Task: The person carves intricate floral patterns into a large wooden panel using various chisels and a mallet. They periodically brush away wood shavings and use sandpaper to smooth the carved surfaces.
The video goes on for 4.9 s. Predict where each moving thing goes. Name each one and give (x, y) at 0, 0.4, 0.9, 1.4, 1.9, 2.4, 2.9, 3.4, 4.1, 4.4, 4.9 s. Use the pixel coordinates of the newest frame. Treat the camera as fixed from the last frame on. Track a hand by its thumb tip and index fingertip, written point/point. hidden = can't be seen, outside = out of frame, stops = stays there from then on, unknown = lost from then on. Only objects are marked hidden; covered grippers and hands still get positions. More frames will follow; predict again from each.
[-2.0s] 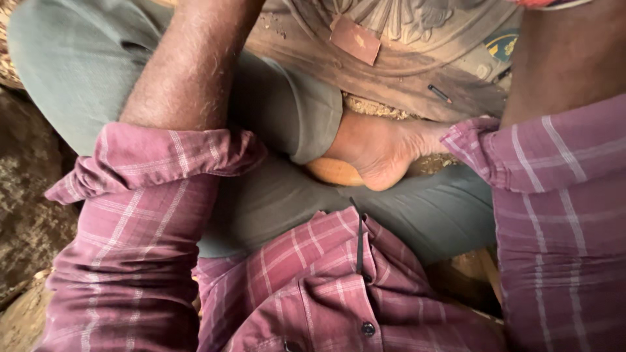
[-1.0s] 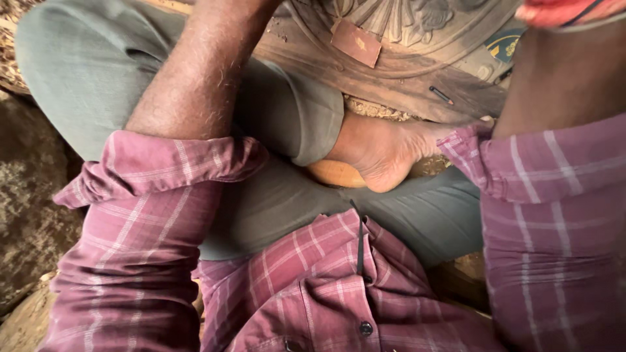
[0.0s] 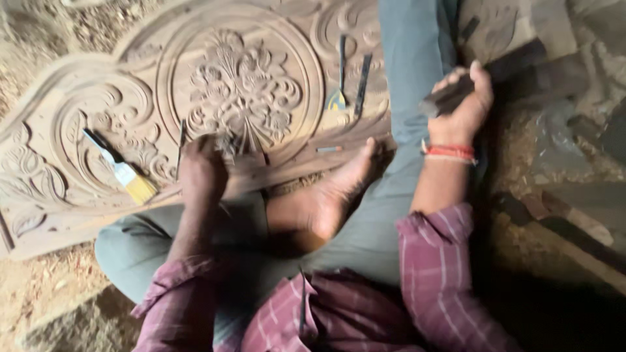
dark wooden mallet stick: (484, 76) (470, 77) (481, 55) (466, 65) stops
small reddish-brown sandpaper piece: (249, 162) (249, 162) (249, 162) (280, 172) (270, 165) hidden hidden hidden hidden hidden hidden
left hand: (215, 159)/(215, 143) (257, 173)/(262, 152) (248, 159)/(252, 161) (257, 166)/(257, 174) (240, 165)/(252, 162) (237, 158)/(240, 149) (228, 152)/(232, 143) (242, 152)/(245, 147) (245, 155)/(249, 147) stops
right hand: (477, 69)/(467, 79) (460, 71)/(460, 72) (459, 93)/(472, 94) (353, 106)/(349, 88) (250, 185)/(238, 158) (280, 143)/(279, 123) (269, 121)/(265, 98) (276, 114)/(273, 85) (243, 74)/(242, 30) (258, 86)/(255, 41) (218, 53)/(209, 9)

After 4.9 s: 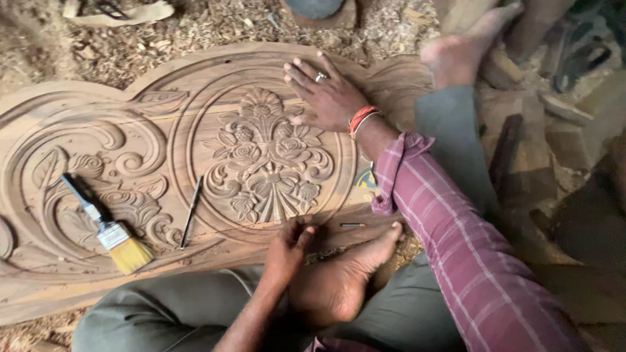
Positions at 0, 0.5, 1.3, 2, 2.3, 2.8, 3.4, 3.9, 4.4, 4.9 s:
left hand: (312, 228)/(310, 217) (317, 233)/(314, 224) (292, 244)/(294, 230) (304, 226)/(306, 218) (304, 229)/(306, 217) (298, 230)/(301, 217) (289, 215)/(291, 204) (297, 229)/(297, 217) (225, 253)/(217, 254) (280, 257)/(276, 255)
right hand: (297, 121)/(292, 75) (337, 219)/(353, 172) (333, 169)/(343, 126) (309, 135)/(305, 91) (324, 224)/(345, 184) (331, 173)/(349, 133) (225, 115)/(213, 77) (344, 204)/(358, 173) (343, 268)/(339, 259) (326, 259)/(316, 242)

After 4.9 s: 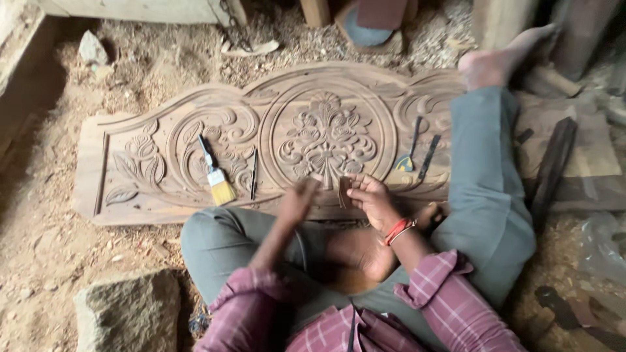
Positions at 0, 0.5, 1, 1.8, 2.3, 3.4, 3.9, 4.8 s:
small reddish-brown sandpaper piece: (344, 191) (257, 141) (282, 109) (275, 100) hidden (272, 96) hidden hidden
left hand: (315, 185)/(314, 190) (267, 146)/(266, 151) (281, 115)/(279, 115) (274, 104)/(275, 102) (290, 65)/(293, 62) (272, 95)/(273, 102) (271, 113)/(269, 116) (270, 94)/(267, 102)
right hand: (348, 192)/(344, 179) (345, 180)/(343, 175) (346, 167)/(344, 162) (344, 161)/(342, 156) (343, 158)/(342, 153) (344, 167)/(345, 158) stops

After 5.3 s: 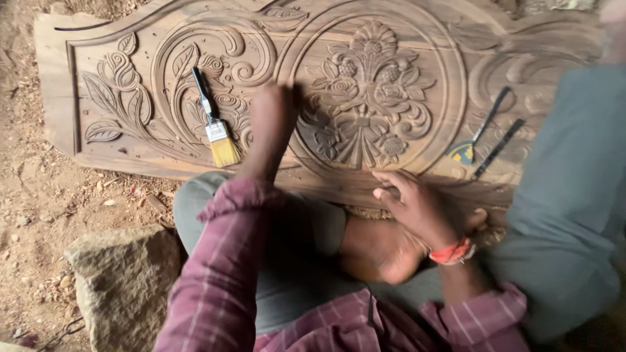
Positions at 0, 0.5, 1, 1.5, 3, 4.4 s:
small reddish-brown sandpaper piece: hidden (376, 218) (375, 219) (359, 213) hidden hidden
left hand: (298, 89)/(288, 102) (371, 220)/(370, 216) (370, 216)/(373, 204) (365, 195)/(366, 195) (210, 99)/(213, 88) (218, 97)/(222, 87)
right hand: (376, 191)/(375, 171) (388, 213)/(389, 182) (385, 219)/(386, 210) (367, 224)/(368, 215) (291, 127)/(292, 126) (281, 92)/(285, 93)

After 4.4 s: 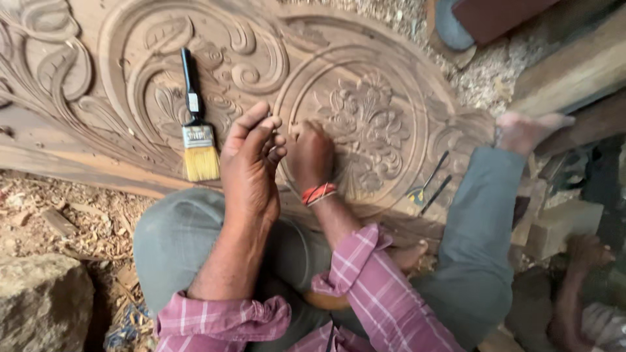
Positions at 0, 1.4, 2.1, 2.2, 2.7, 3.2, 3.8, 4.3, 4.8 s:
small reddish-brown sandpaper piece: hidden hidden hidden hidden hidden hidden hidden (387, 262) (368, 262)
left hand: (264, 128)/(262, 112) (280, 121)/(279, 107) (281, 127)/(280, 113) (280, 128)/(280, 114) (293, 130)/(294, 117) (294, 137)/(294, 123) (310, 162)/(311, 149) (386, 266)/(383, 244) (380, 266)/(372, 260)
right hand: (298, 128)/(301, 131) (349, 74)/(344, 71) (354, 73)/(352, 62) (359, 73)/(355, 63) (420, 99)/(422, 93) (405, 86)/(399, 83) (404, 209)/(402, 208) (396, 266)/(391, 260) (370, 270)/(369, 251)

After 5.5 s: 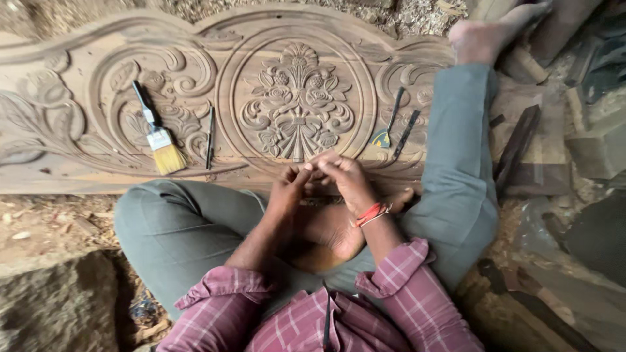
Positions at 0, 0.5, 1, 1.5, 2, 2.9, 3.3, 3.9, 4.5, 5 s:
small reddish-brown sandpaper piece: (322, 163) (286, 91) (290, 81) (296, 75) hidden hidden (333, 113) (333, 207) (321, 119) (331, 99)
left hand: (306, 168)/(308, 171) (304, 161)/(305, 157) (299, 158)/(300, 151) (301, 162)/(302, 154) (299, 154)/(301, 155) (301, 168)/(303, 162) (299, 166)/(303, 164) (331, 202)/(330, 200) (321, 121)/(322, 117) (330, 108)/(333, 105)
right hand: (322, 164)/(314, 165) (291, 98)/(290, 80) (284, 81)/(294, 89) (290, 87)/(298, 90) (290, 87)/(292, 81) (303, 104)/(297, 95) (330, 114)/(331, 106) (345, 204)/(339, 205) (379, 162)/(374, 156) (382, 146)/(373, 144)

